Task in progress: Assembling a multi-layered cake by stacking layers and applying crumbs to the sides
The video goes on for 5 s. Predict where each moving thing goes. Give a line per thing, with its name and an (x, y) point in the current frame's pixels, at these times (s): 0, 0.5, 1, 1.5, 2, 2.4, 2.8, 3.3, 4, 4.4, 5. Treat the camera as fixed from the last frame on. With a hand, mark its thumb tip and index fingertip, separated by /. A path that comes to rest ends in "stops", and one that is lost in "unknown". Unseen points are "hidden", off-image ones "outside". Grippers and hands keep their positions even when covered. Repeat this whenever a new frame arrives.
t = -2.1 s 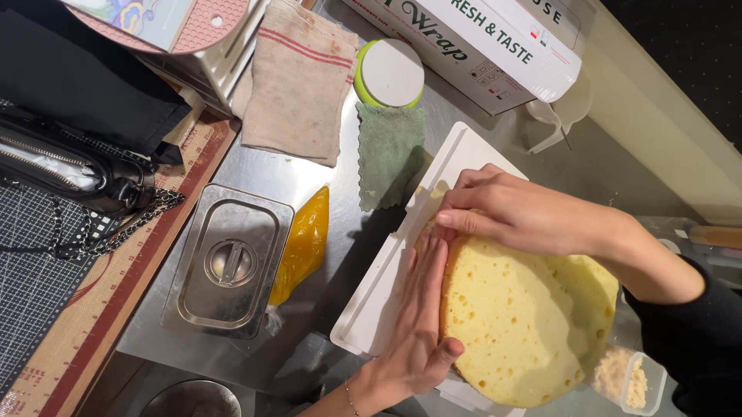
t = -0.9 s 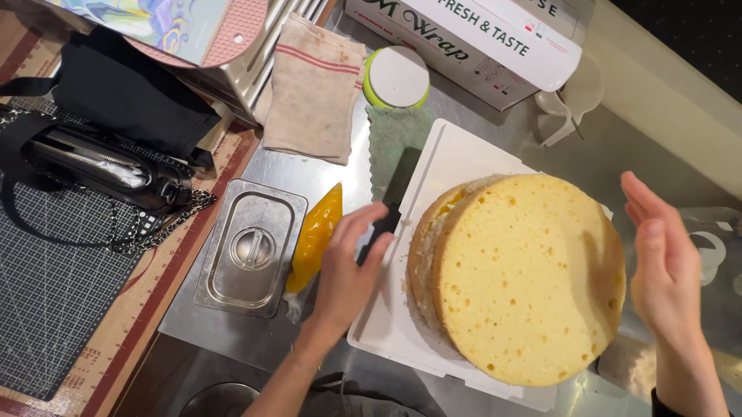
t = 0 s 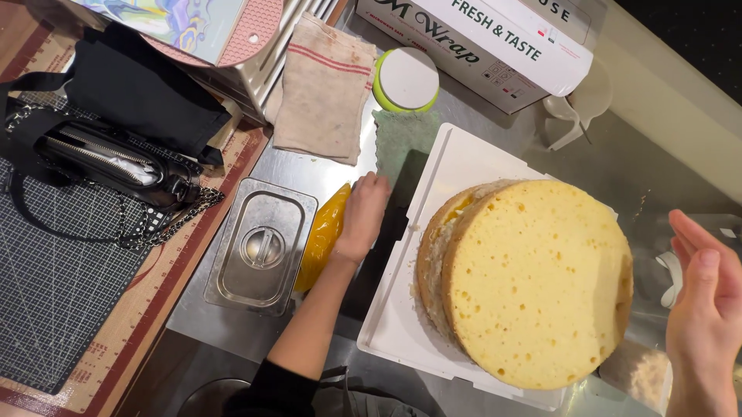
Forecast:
round layered sponge cake: (527, 283) (527, 283) (527, 283) (527, 283) (527, 283) (527, 283) (527, 283) (527, 283) (530, 269) (537, 269) (536, 272)
clump of pale cake crumbs: hidden hidden hidden hidden hidden (679, 368) (682, 380) outside (467, 186) (486, 188) (483, 192)
left hand: (374, 195)/(385, 190) (417, 231)/(415, 226) (443, 216)/(447, 211) (423, 266)/(408, 210) (421, 296)/(397, 234) (375, 307)/(366, 264) (388, 322)/(374, 280) (393, 284)/(380, 235) (418, 190)/(442, 171) (445, 222)/(462, 185) (466, 263)/(471, 202)
right hand: (710, 250)/(680, 224) (703, 265)/(688, 239) (716, 280)/(712, 253) outside (635, 340)/(651, 339) (676, 368)/(679, 369) (676, 378)/(679, 372) outside (474, 194)/(456, 196) (479, 187)/(465, 207) (484, 175)/(479, 195)

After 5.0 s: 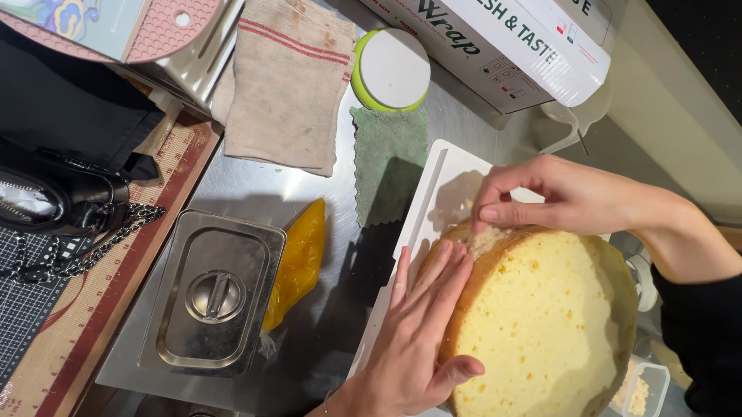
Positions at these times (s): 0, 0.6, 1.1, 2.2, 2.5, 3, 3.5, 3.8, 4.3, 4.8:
round layered sponge cake: (533, 324) (530, 325) (534, 338) (511, 311) (533, 330) (554, 343) (563, 347) (567, 342) (561, 332) (550, 345)
white square cake board: (487, 303) (494, 306) (486, 314) (456, 280) (481, 318) (498, 334) (489, 330) stops
left hand: (475, 371)/(471, 258) (457, 353)/(464, 243) (490, 350)/(490, 236) (297, 355)/(299, 242) outside outside/(440, 362) (476, 413)/(447, 281) (521, 387)/(502, 270) (533, 346)/(518, 236) outside/(416, 312)
right hand: (485, 221)/(476, 237) (559, 195)/(505, 207) (715, 307)/(664, 273) (653, 351)/(616, 280) (598, 363)/(570, 307) (623, 383)/(588, 315) (677, 416)/(641, 328) (686, 411)/(647, 317) (679, 405)/(646, 313) (703, 393)/(660, 303)

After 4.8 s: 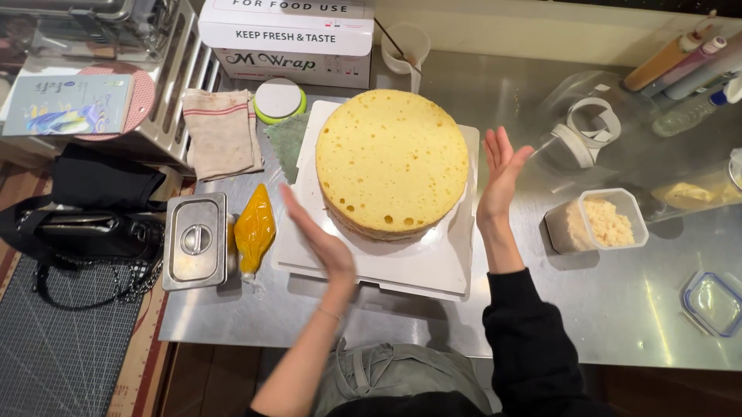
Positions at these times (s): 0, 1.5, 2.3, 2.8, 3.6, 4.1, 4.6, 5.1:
white square cake board: (380, 197) (380, 197) (380, 197) (380, 197) (396, 215) (410, 208) (407, 200) (407, 200)
small pinch of cake crumbs: hidden hidden hidden hidden (624, 224) (522, 186) (458, 166) (456, 164)
left hand: (288, 210)/(280, 183) (339, 253)/(311, 224) (316, 259)/(292, 229) (338, 282)/(344, 272) (462, 232)/(456, 214) (455, 219)/(434, 192) (320, 237)/(313, 224) (322, 233)/(312, 220)
right hand: (533, 155)/(500, 126) (547, 151)/(505, 122) (606, 211)/(600, 197) (590, 230)/(596, 224) (630, 226)/(628, 221) (533, 189)/(538, 182) (468, 164)/(451, 161) (472, 159)/(449, 159)

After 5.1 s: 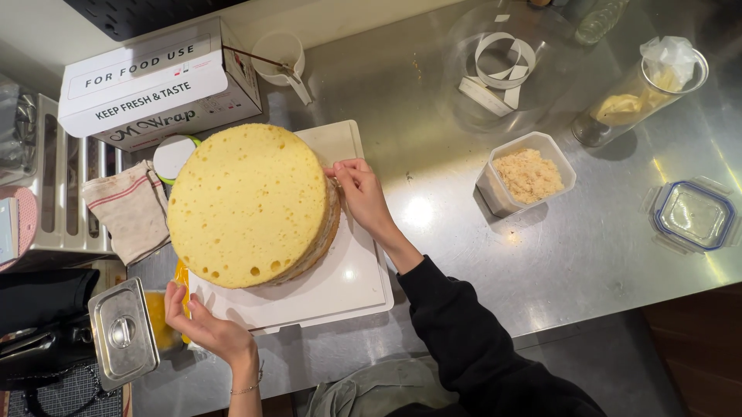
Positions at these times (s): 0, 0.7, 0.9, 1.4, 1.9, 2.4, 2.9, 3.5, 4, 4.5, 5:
white square cake board: (282, 231) (282, 231) (282, 231) (272, 238) (264, 239) (246, 242) (273, 241) stops
left hand: (187, 304)/(182, 291) (155, 286)/(168, 252) (143, 275)/(170, 228) (128, 260)/(171, 202) (117, 219)/(178, 169) (127, 165)/(212, 145) (183, 274)/(181, 260) (210, 293)/(208, 279) (215, 294)/(211, 282) (227, 288)/(223, 288) (472, 220)/(475, 210)
right hand: (339, 164)/(324, 170) (365, 169)/(344, 150) (347, 178)/(328, 156) (348, 160)/(327, 135) (339, 139)/(305, 122) (314, 119)/(282, 114) (358, 169)/(351, 154) (330, 159)/(322, 147) (399, 142)/(395, 140) (532, 217)/(534, 199) (567, 259)/(577, 243)

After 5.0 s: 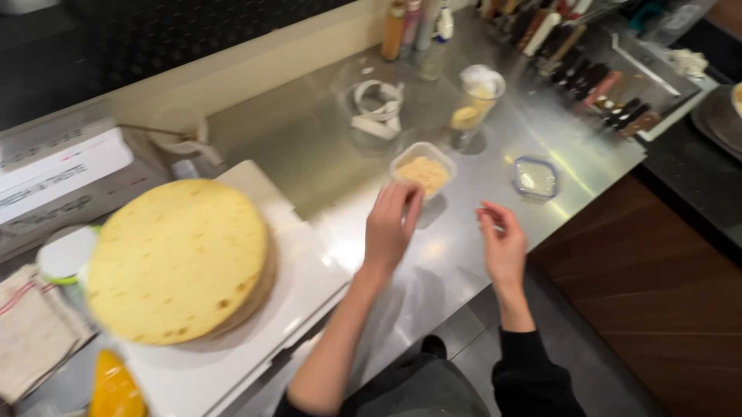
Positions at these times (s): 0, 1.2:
clear lid with blue rim: (534, 177) (423, 164)
left hand: (410, 205)/(410, 196) (420, 168)/(428, 173)
right hand: (485, 217)/(487, 202) (458, 145)/(454, 138)

